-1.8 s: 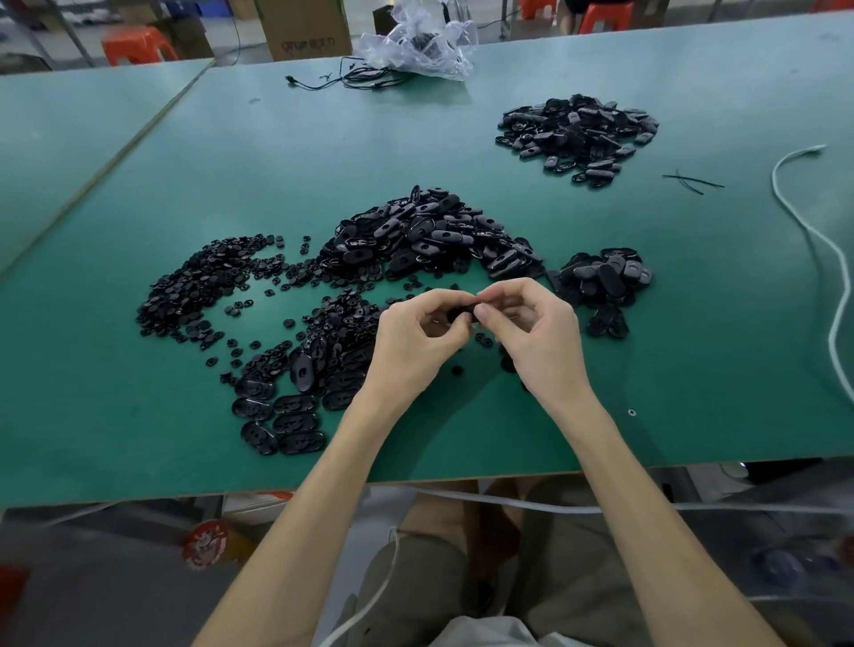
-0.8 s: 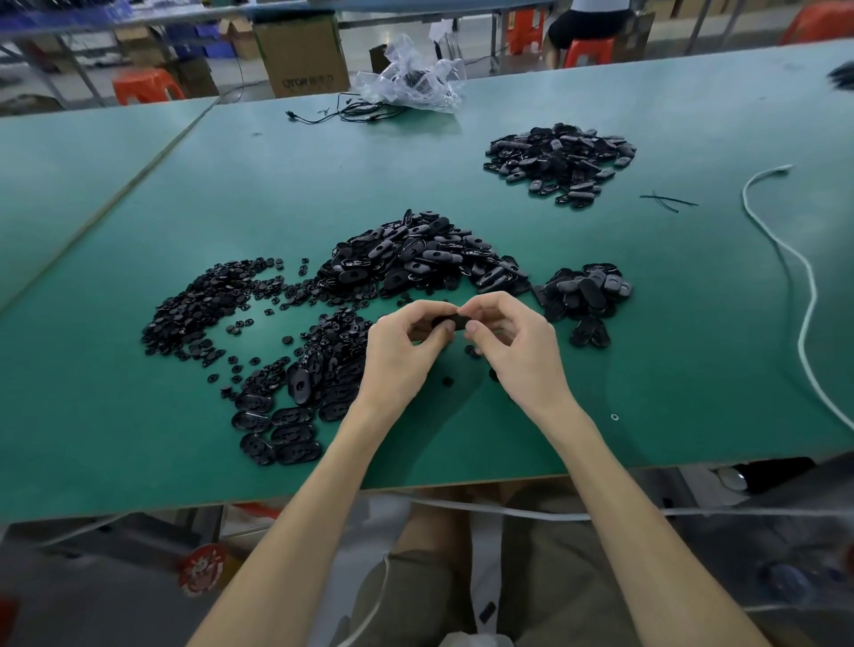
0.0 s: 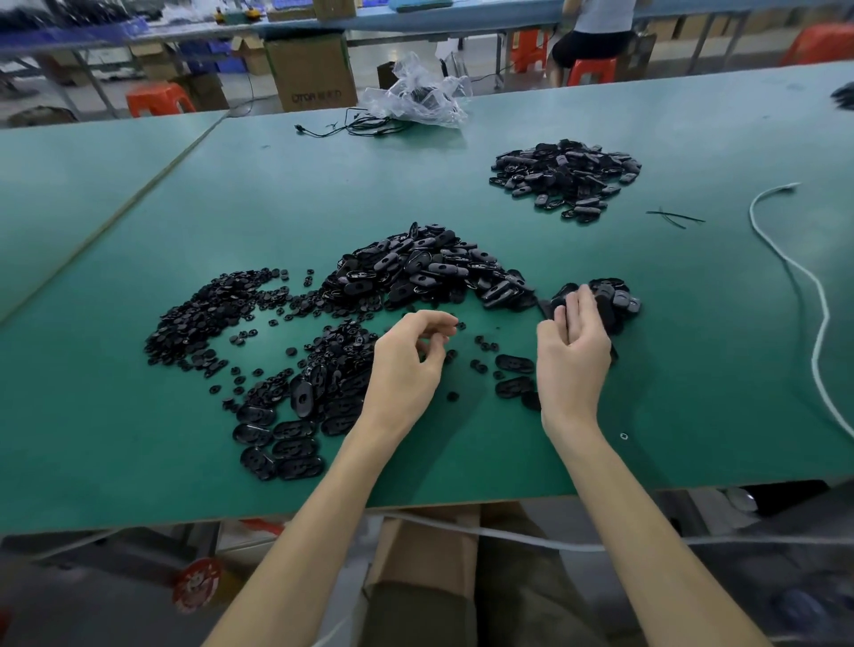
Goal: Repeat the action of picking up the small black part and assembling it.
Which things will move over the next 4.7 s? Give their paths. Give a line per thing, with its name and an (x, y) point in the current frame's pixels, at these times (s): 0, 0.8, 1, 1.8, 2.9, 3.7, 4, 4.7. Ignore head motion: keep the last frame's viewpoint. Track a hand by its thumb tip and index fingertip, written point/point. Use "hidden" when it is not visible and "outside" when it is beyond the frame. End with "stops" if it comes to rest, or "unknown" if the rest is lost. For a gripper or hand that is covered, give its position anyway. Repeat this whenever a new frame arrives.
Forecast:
black oval plastic shell: hidden hidden hidden (476, 290) (443, 309) (467, 301) (469, 297) (458, 305)
left hand: (436, 337)/(451, 323) (480, 283)/(476, 285) (503, 284)/(486, 285) (482, 295)/(477, 285) (410, 312)/(415, 307) (430, 315)/(428, 319) (441, 320)/(439, 303) (416, 301)/(426, 312)
right hand: (548, 326)/(584, 286) (534, 305)/(518, 301) (526, 302)/(510, 302) (488, 256)/(482, 274) (450, 306)/(444, 304) (469, 305)/(467, 288) stops

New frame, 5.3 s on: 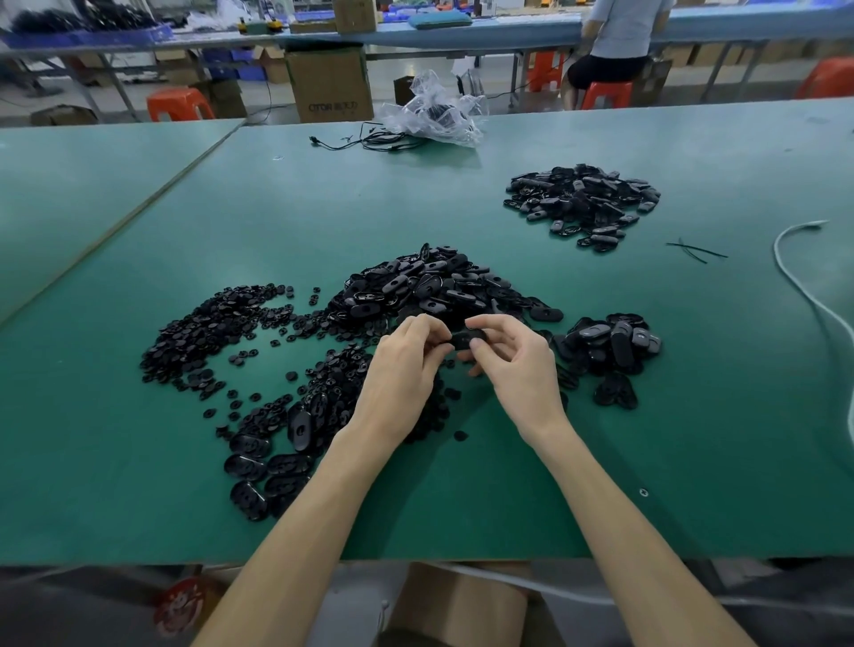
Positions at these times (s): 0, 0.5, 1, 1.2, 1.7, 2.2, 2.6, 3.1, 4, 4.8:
black oval plastic shell: (466, 339) (452, 341) (453, 339) (456, 342) (461, 335) (457, 332) (460, 335) (456, 336) (456, 337) (442, 347)
right hand: (478, 345)/(469, 326) (462, 346)/(456, 339) (460, 342)/(457, 338) (462, 341)/(458, 342) (475, 331)/(471, 337) (470, 335)/(467, 336) (466, 336)/(467, 343) (465, 337)/(468, 331) (468, 343)/(468, 330) (460, 350)/(453, 340)

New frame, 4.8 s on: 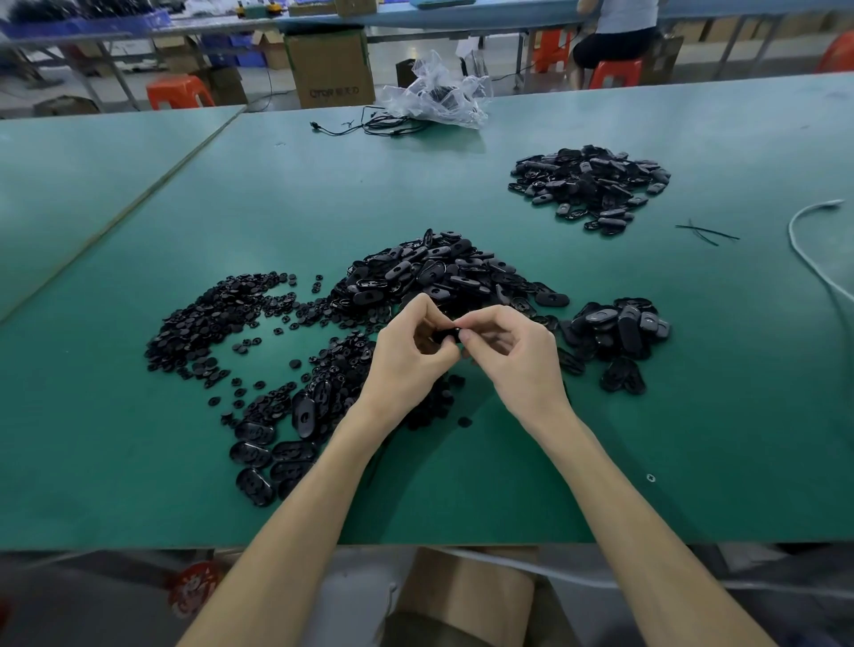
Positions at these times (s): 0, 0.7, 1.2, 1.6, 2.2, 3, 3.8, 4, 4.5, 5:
black oval plastic shell: (447, 334) (451, 325) (453, 329) (523, 291) hidden hidden hidden hidden hidden hidden
black oval plastic shell: hidden hidden hidden hidden (511, 324) (501, 333) (488, 314) (481, 314) (479, 315) (474, 317)
left hand: (453, 340)/(444, 336) (452, 331)/(449, 324) (455, 335)/(452, 327) (439, 327)/(445, 307) (455, 344)/(453, 334) (464, 351)/(460, 350) (447, 312)/(442, 312) (445, 308)/(437, 306) (452, 316)/(445, 302) (454, 320)/(450, 311)
right hand: (465, 336)/(458, 326) (479, 334)/(456, 330) (477, 335)/(456, 331) (519, 315)/(522, 281) (523, 320)/(543, 280) (508, 337)/(505, 323) (505, 303)/(493, 307) (497, 307)/(484, 306) (484, 324)/(476, 307) (484, 326)/(483, 311)

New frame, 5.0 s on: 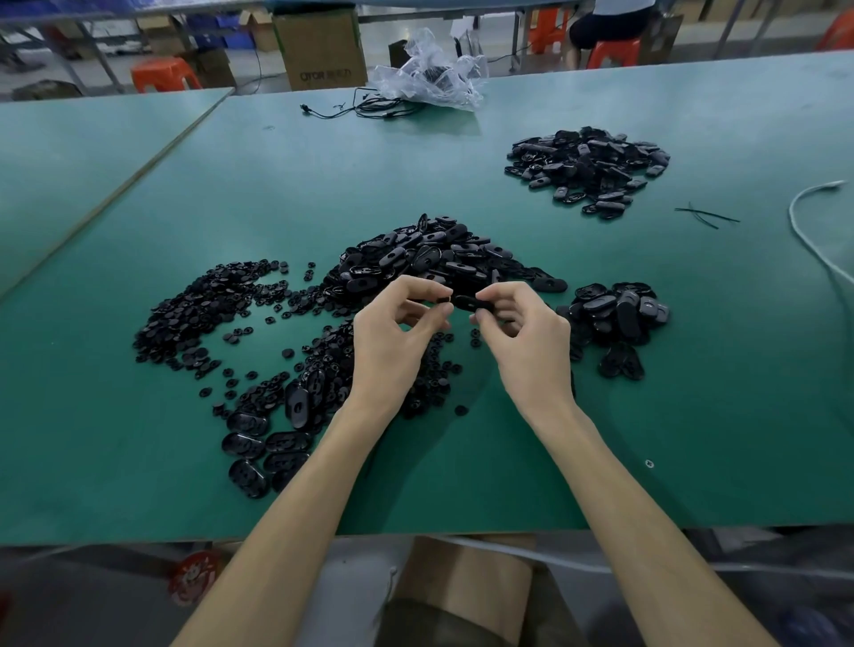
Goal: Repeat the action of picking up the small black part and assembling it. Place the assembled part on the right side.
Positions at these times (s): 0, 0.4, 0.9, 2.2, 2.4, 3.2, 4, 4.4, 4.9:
black oval plastic shell: (470, 303) (466, 302) (466, 304) (466, 295) (463, 305) (467, 299) (447, 320) (448, 321) (457, 320)
left hand: (449, 307)/(445, 298) (441, 300)/(437, 292) (453, 311)/(451, 306) (452, 311)/(458, 299) (454, 313)/(459, 307) (456, 310)/(462, 298) (451, 326)/(458, 319) stops
right hand: (479, 313)/(479, 297) (477, 314)/(477, 305) (471, 316)/(473, 306) (467, 315)/(477, 305) (473, 314)/(472, 314) (471, 311)/(473, 295) (465, 312)/(467, 305) (468, 315)/(462, 308) (476, 320)/(453, 315)

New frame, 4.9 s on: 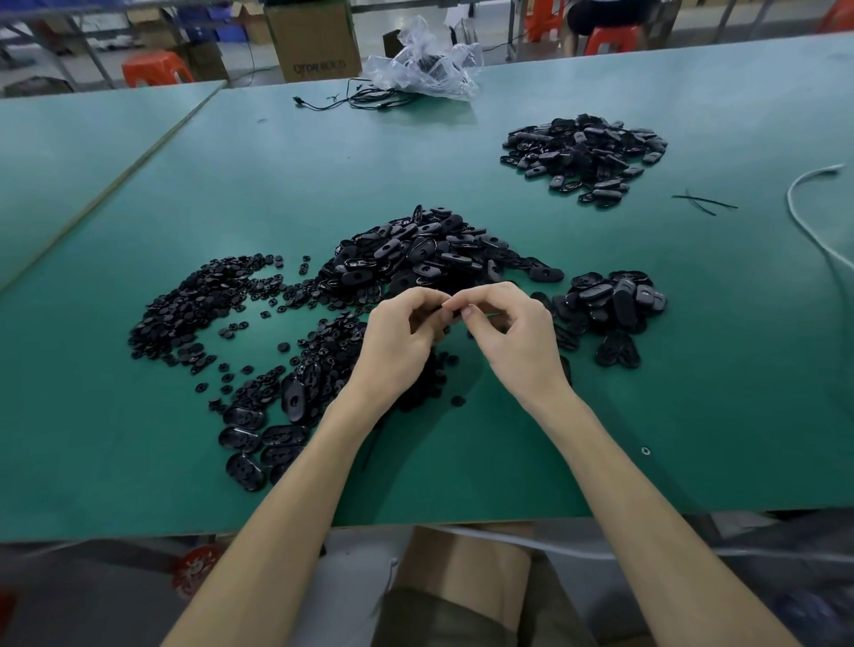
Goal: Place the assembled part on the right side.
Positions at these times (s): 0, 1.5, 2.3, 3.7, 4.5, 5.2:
black oval plastic shell: hidden hidden (495, 299) (471, 300) (469, 299) (456, 302)
small black plastic button: hidden hidden (469, 332) (439, 294) (452, 304) hidden
left hand: (441, 313)/(453, 307) (428, 314)/(449, 308) (465, 327)/(474, 324) (434, 297)/(434, 292) (450, 308)/(449, 303) (443, 306)/(442, 304)
right hand: (471, 311)/(447, 306) (501, 305)/(519, 271) (502, 295)/(499, 285) (483, 299)/(477, 286) (482, 302)/(475, 289) (465, 312)/(461, 297)

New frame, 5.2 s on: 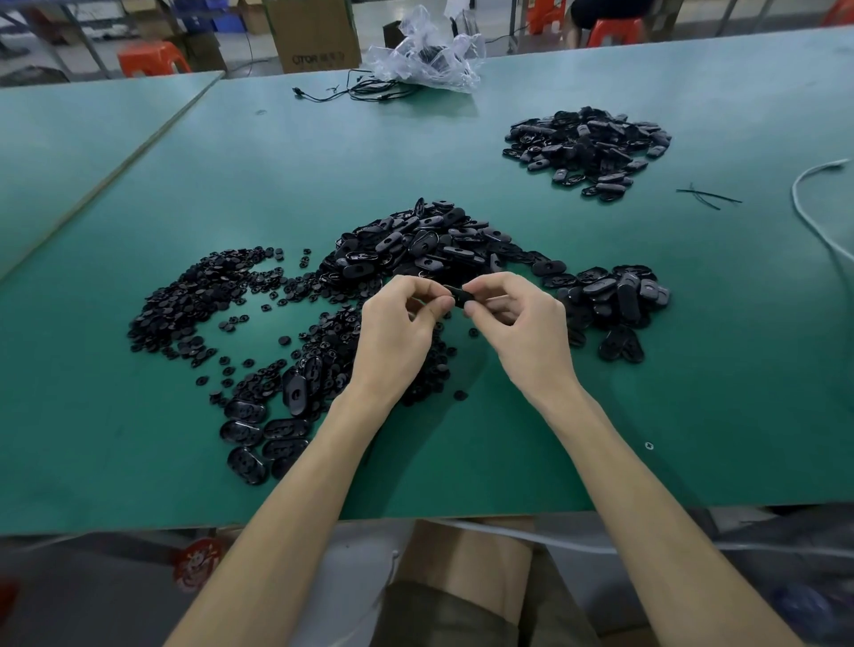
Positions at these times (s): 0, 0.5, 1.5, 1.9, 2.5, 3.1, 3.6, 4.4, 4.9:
left hand: (447, 301)/(446, 299) (447, 303)/(448, 302) (446, 295)/(454, 277) (452, 302)/(456, 279) (446, 300)/(459, 267) (453, 305)/(466, 274) (446, 299)/(461, 286) stops
right hand: (469, 307)/(466, 292) (470, 311)/(462, 298) (464, 310)/(463, 294) (459, 311)/(468, 287) (458, 310)/(470, 291) (471, 292)/(474, 283) (476, 289)/(476, 290) (481, 283)/(490, 278) (477, 292)/(477, 289)

